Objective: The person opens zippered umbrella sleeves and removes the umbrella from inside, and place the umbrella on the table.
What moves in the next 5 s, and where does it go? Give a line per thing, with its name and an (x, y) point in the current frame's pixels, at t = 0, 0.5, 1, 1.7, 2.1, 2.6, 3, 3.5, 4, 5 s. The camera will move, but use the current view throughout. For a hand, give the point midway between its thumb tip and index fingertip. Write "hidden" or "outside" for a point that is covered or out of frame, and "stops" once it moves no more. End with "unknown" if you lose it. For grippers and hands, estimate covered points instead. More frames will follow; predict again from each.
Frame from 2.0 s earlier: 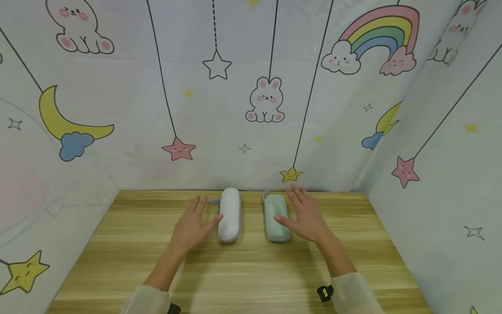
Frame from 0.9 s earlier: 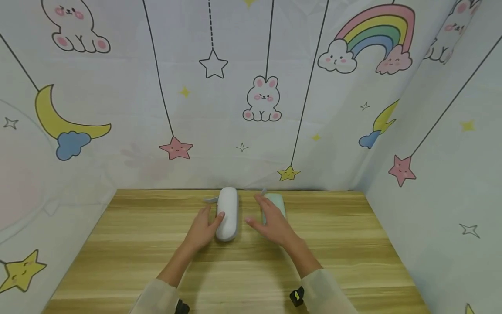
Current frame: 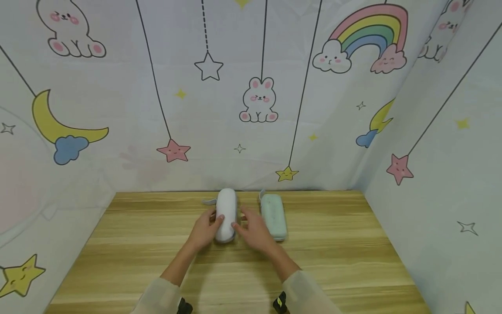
white zippered umbrella case: (225, 215) (224, 217) (224, 223) (223, 230) (223, 229) (222, 231) stops
left hand: (216, 210) (216, 212) (215, 218) (214, 225) (213, 226) (213, 227) (213, 228) (215, 230) (213, 224) (215, 222)
right hand: (232, 214) (227, 218) (228, 224) (227, 232) (227, 231) (226, 233) (227, 235) (227, 236) (230, 230) (226, 219)

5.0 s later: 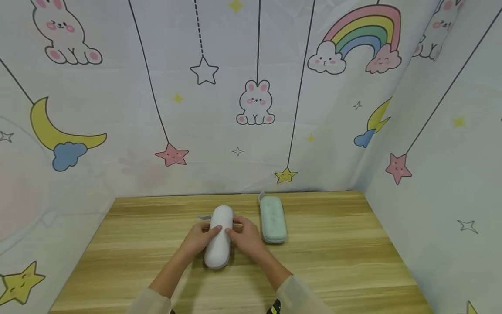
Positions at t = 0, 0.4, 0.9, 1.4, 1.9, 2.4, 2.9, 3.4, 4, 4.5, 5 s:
white zippered umbrella case: (220, 237) (220, 235) (221, 233) (221, 229) (221, 227) (219, 230) (216, 236) stops
left hand: (214, 225) (214, 222) (216, 219) (218, 217) (222, 222) (223, 226) (223, 234) stops
right hand: (225, 222) (226, 220) (229, 218) (233, 212) (238, 208) (233, 216) (231, 225) (233, 228) (236, 228) stops

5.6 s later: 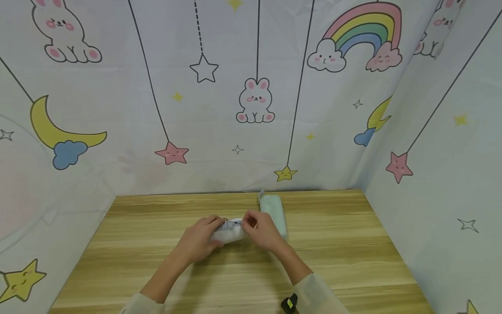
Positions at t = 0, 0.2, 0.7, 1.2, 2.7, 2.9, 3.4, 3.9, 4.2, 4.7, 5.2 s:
right hand: (239, 223) (240, 221) (241, 221) (242, 219) (244, 213) stops

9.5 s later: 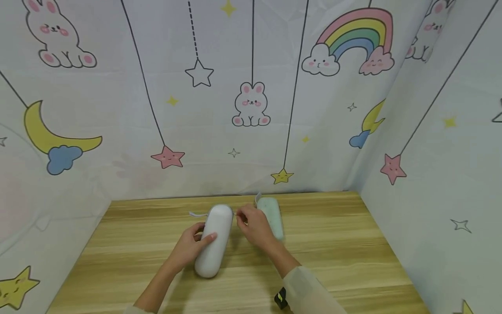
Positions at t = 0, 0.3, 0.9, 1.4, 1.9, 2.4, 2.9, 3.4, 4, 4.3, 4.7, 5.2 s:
white zippered umbrella case: (214, 241) (212, 243) (212, 248) (211, 252) (211, 252) (211, 252) (212, 250) (212, 251) (213, 249) (213, 247) (213, 247) (214, 243)
left hand: (211, 227) (209, 229) (209, 233) (208, 236) (212, 239) (216, 238) (217, 236) unknown
right hand: (233, 216) (232, 219) (230, 226) stops

